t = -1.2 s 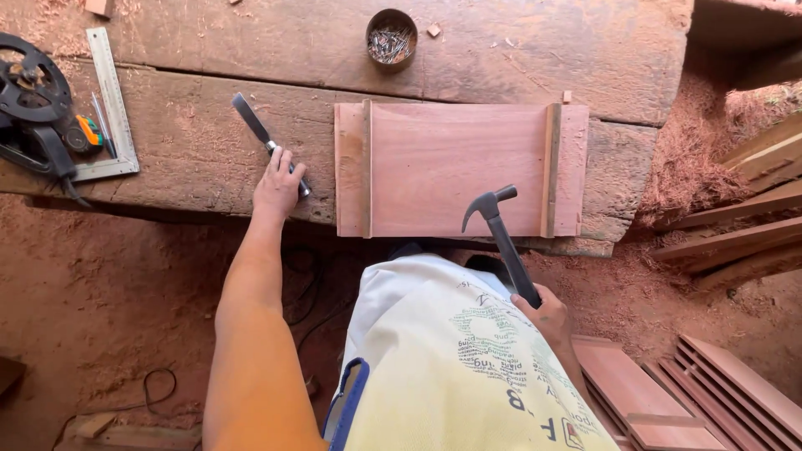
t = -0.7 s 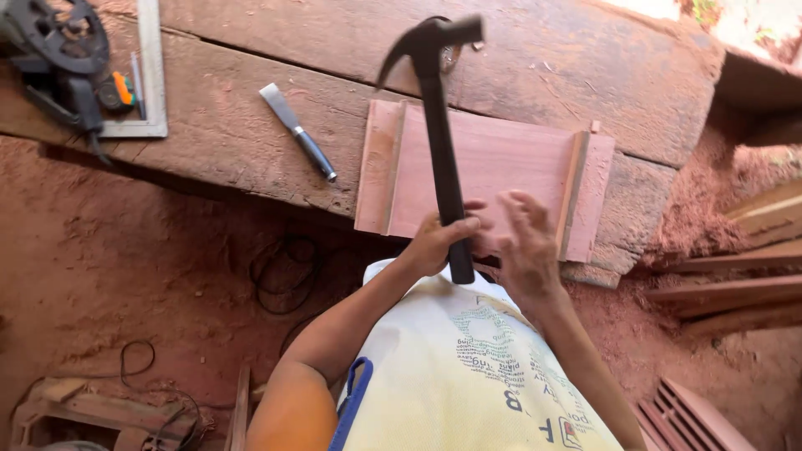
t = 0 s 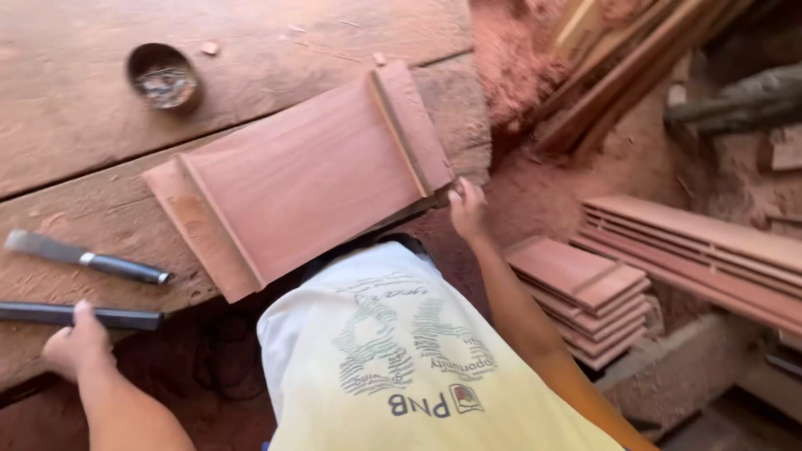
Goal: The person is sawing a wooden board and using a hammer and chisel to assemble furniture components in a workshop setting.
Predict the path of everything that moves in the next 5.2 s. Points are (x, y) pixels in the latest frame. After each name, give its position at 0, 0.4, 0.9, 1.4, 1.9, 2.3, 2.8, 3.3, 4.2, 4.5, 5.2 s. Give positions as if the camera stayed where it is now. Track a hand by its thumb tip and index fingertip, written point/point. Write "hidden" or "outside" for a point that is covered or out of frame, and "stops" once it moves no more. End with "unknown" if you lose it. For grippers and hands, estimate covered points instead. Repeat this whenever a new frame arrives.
black claw hammer: (38, 313) (93, 275) stops
wooden panel with two cleats: (301, 179) (310, 181) (330, 172) (364, 159) (375, 199) (355, 190) (348, 185) (363, 194) (361, 184) (293, 197) (342, 161)
left hand: (80, 305)/(71, 322) (214, 273)/(187, 268) (238, 254)/(218, 257) (256, 262)/(241, 271) (164, 250)/(154, 246) (135, 235)/(121, 232) (128, 230)/(112, 226) (133, 259)/(114, 252) (119, 221)/(113, 215) (114, 222)/(107, 218) (76, 202)/(54, 190)
right hand: (451, 192)/(458, 176) (432, 182)/(439, 156) (429, 190)/(437, 162) (450, 171)/(458, 161) (487, 188)/(488, 174) (485, 183)/(489, 168) (472, 163)/(474, 153) (480, 214)/(471, 200) (475, 205)/(461, 193) (484, 194)/(481, 170) (464, 158)/(472, 138)

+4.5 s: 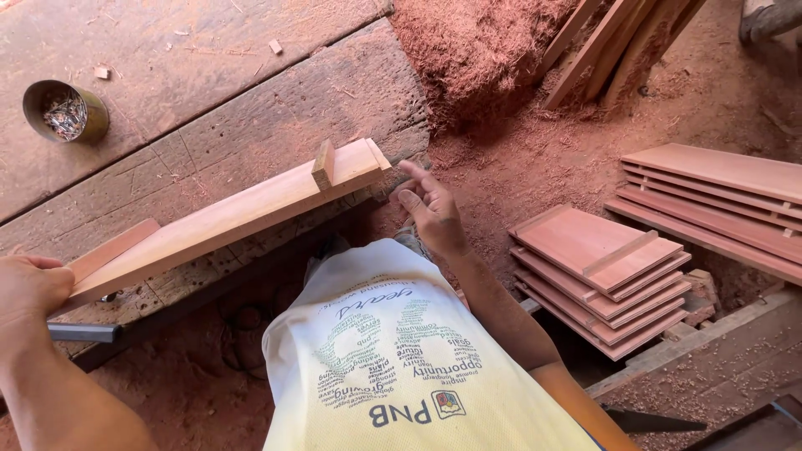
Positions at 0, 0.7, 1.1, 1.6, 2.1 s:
wooden panel with two cleats: (232, 222) (196, 210) (201, 198) (263, 168) (469, 164)
left hand: (69, 276)/(63, 273) outside outside unknown
right hand: (401, 195)/(399, 166) (362, 160)/(374, 134) (420, 184)/(421, 165) (358, 255)/(429, 217) (534, 220)/(584, 204)

